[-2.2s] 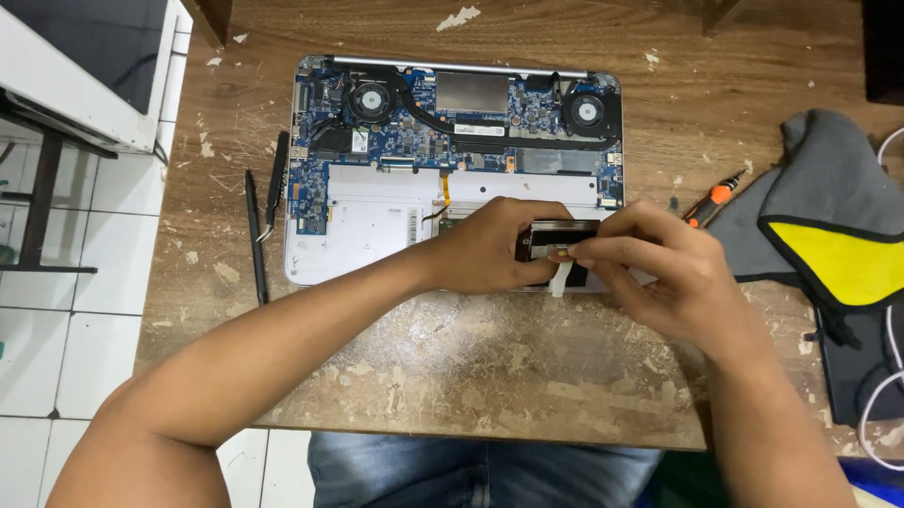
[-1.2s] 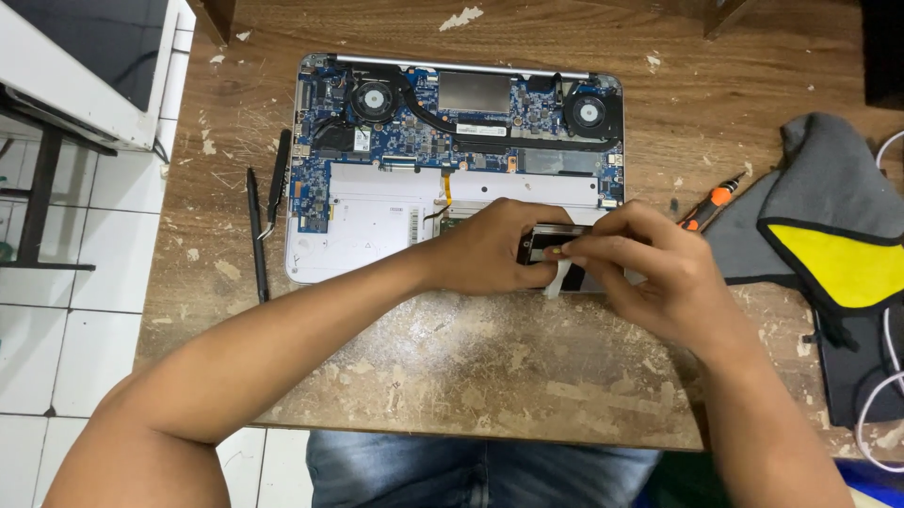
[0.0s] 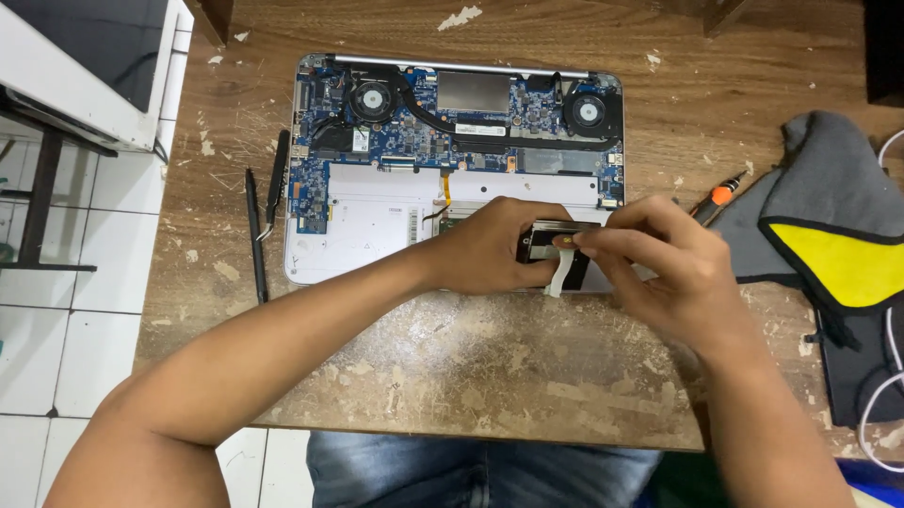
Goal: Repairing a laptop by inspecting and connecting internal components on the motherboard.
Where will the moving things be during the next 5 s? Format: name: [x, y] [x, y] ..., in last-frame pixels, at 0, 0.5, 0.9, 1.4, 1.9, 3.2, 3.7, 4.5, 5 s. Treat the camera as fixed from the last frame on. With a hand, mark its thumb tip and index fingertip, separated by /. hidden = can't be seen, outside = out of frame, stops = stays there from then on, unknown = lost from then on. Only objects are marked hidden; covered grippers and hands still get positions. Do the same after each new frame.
left hand: [560, 265]/[568, 262] [554, 267]/[559, 266] [552, 263]/[563, 261] [553, 264]/[571, 261] [556, 265]/[575, 262] [554, 259]/[572, 252] [554, 258]/[580, 243] [557, 260]/[582, 245] [554, 258]/[574, 252]
right hand: [593, 248]/[586, 239] [582, 253]/[571, 243] [580, 249]/[570, 238] [583, 252]/[574, 238] [588, 254]/[577, 241] [582, 239]/[582, 232] [595, 233]/[586, 223] [606, 233]/[589, 222] [594, 243]/[580, 231]

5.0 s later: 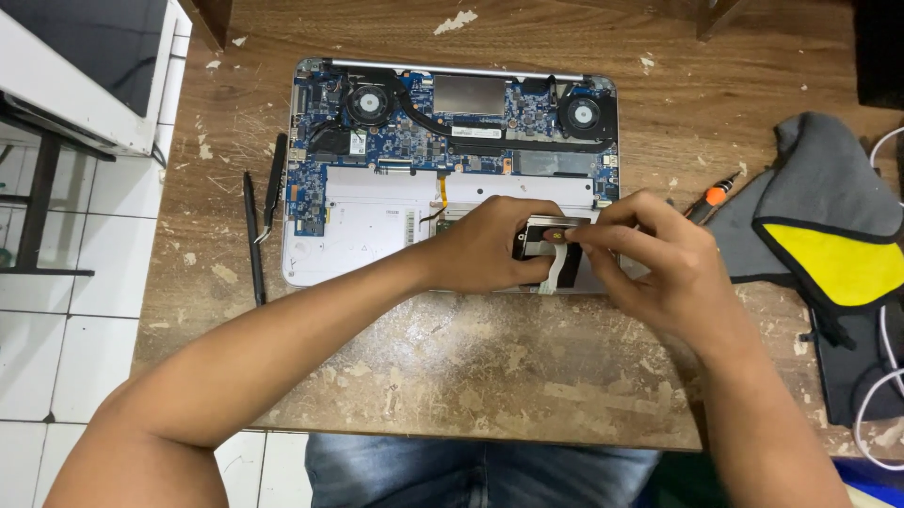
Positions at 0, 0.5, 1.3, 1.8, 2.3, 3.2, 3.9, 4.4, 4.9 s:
small yellow-handled brush: [564, 236] [576, 227] [584, 222] [564, 237] [562, 237] [560, 252] [561, 255] [580, 253] [576, 245]
left hand: [551, 258]/[572, 252] [554, 256]/[578, 242] [558, 254]/[585, 231] [552, 259]/[569, 254] [551, 259]/[566, 254] [554, 268]/[569, 265] [553, 271]/[572, 266] [562, 265]/[577, 261] [557, 264]/[574, 258]
right hand: [591, 243]/[577, 231] [605, 229]/[586, 222] [617, 224]/[596, 217] [595, 241]/[575, 230] [593, 238]/[573, 229] [589, 254]/[567, 244] [591, 256]/[566, 247] [603, 248]/[587, 243] [601, 243]/[585, 238]

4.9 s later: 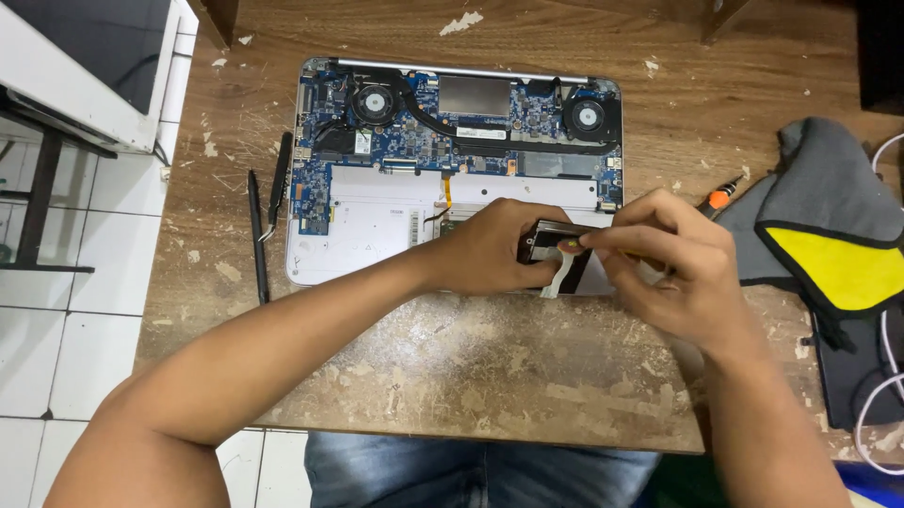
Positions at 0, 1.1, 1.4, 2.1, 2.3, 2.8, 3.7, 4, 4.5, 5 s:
black and silver module with white ribbon cable: [558, 253] [555, 245] [556, 252] [558, 253] [554, 239] [553, 215] [554, 218] [555, 227] stops
small yellow-handled brush: [579, 247] [579, 255] [572, 262] [578, 254] [596, 232] [600, 218] [595, 217] [586, 227] [590, 223] [584, 229]
left hand: [560, 265]/[577, 260] [566, 261]/[580, 254] [562, 274]/[580, 261] [562, 268]/[581, 262] [552, 244]/[576, 236] [567, 227]/[575, 208] [557, 224]/[577, 216] [558, 239]/[592, 224] [554, 236]/[568, 237] [562, 242]/[583, 234]
right hand: [605, 245]/[589, 239] [595, 249]/[585, 247] [594, 255]/[578, 256] [594, 252]/[583, 248] [616, 229]/[602, 228] [604, 224]/[617, 223] [600, 221]/[619, 224] [591, 234]/[610, 234] [596, 229]/[612, 230] [587, 235]/[605, 235]

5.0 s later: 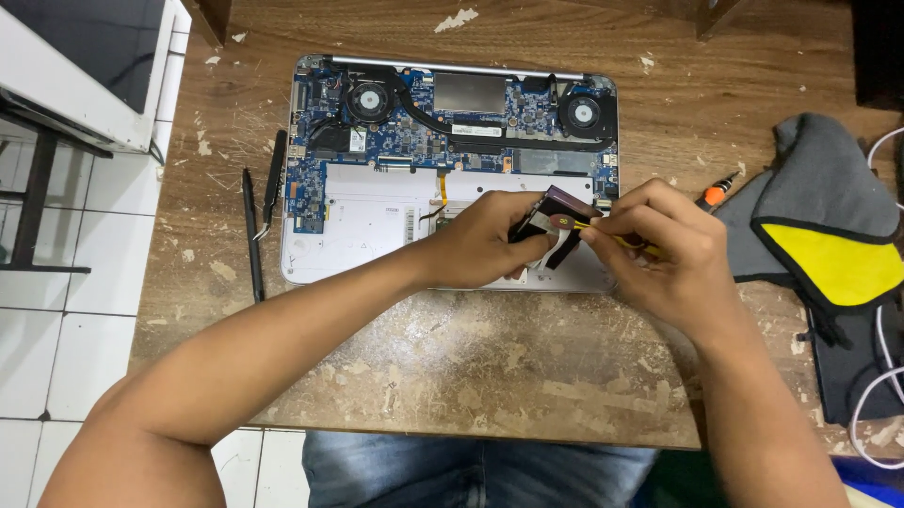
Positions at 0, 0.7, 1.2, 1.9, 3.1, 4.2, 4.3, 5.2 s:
black and silver module with white ribbon cable: [552, 226] [548, 210] [554, 221] [554, 215] [547, 206] [544, 215] [546, 210] [541, 216]
small yellow-handled brush: [581, 226] [593, 216] [581, 229] [591, 219] [550, 259] [586, 223] [589, 225] [584, 218]
left hand: [558, 238]/[580, 231] [553, 211]/[560, 225] [556, 230]/[586, 219] [556, 221]/[578, 221] [549, 204]/[551, 227] [545, 208]/[553, 230] [543, 208]/[553, 229] [556, 202]/[534, 246]
right hand: [583, 232]/[602, 232] [599, 218]/[614, 222] [584, 234]/[601, 235] [596, 220]/[613, 226] [554, 254]/[561, 262] [590, 218]/[601, 230] stops

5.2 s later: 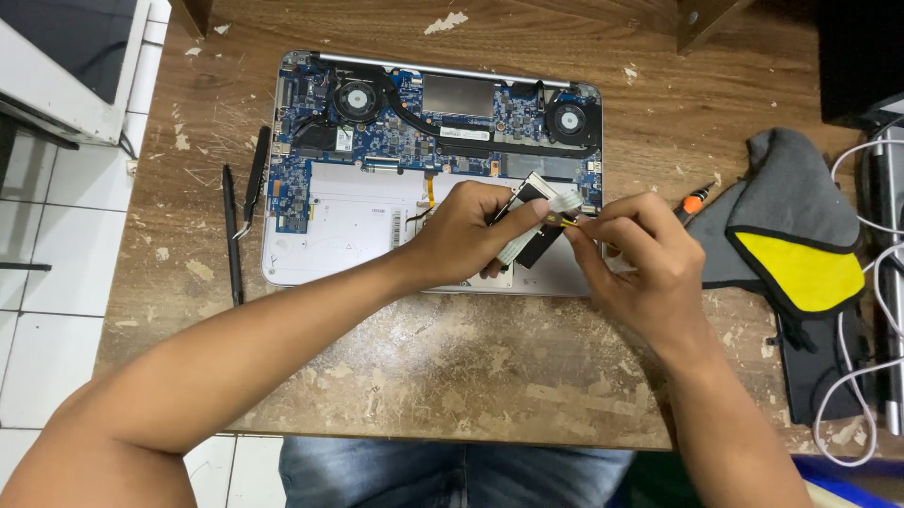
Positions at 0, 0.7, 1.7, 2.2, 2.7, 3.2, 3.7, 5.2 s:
left hand: [544, 207]/[520, 250] [551, 229]/[529, 251] [550, 233]/[530, 249] [542, 243]/[525, 247] [544, 243]/[530, 239] [549, 261]/[527, 260] [547, 243]/[527, 254] [546, 247]/[532, 255]
right hand: [577, 221]/[585, 233] [570, 223]/[580, 234] [567, 219]/[580, 226] [576, 215]/[587, 226] [558, 227]/[568, 235] [566, 223]/[575, 229] [580, 211]/[591, 218] [570, 219]/[579, 228]

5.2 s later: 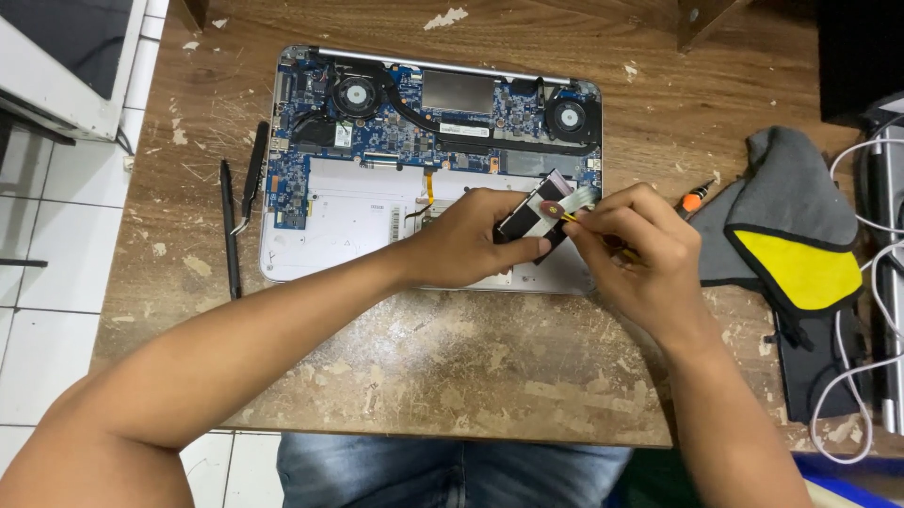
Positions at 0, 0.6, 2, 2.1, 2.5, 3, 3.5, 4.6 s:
black and silver module with white ribbon cable: [535, 216] [537, 222] [537, 200] [538, 204] [535, 201] [538, 204] [536, 195] [538, 206]
left hand: [545, 244]/[531, 253] [544, 250]/[530, 256] [543, 229]/[531, 240] [548, 237]/[531, 247] [543, 232]/[528, 244] [545, 236]/[533, 247] [542, 226]/[530, 239] [547, 240]/[535, 248]

